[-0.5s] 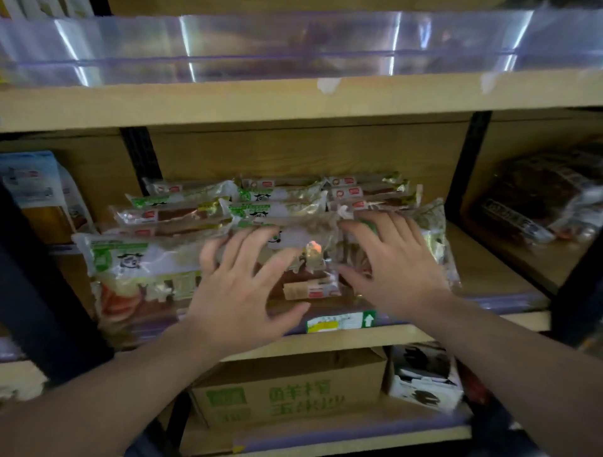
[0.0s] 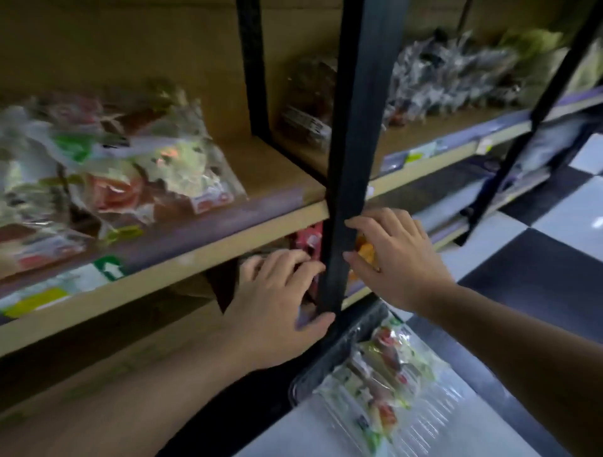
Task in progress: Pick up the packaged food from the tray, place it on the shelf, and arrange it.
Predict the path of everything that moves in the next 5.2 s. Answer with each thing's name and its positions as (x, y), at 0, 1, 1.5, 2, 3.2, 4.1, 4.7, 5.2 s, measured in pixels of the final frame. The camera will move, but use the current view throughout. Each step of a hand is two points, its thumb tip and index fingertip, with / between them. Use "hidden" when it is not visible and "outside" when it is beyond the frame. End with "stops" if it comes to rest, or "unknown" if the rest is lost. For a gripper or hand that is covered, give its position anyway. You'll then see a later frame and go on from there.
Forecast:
green and white bread packet: (363, 405) (370, 408) (367, 415) (374, 372) outside outside outside outside
green and white bread packet: (400, 358) (398, 347) (404, 353) (431, 323) (66, 64) (32, 113) (59, 154) (13, 144)
left hand: (333, 314)/(321, 271) (359, 409)/(390, 376) (351, 418)/(392, 381) (351, 379)/(398, 331) outside (7, 208)/outside (12, 245)/outside outside
right hand: (347, 253)/(349, 221) (387, 373)/(407, 338) (396, 379)/(412, 343) (417, 353)/(437, 303) (191, 173)/(149, 61) (78, 209)/(75, 113) (88, 227)/(87, 161) (55, 206)/(60, 154)

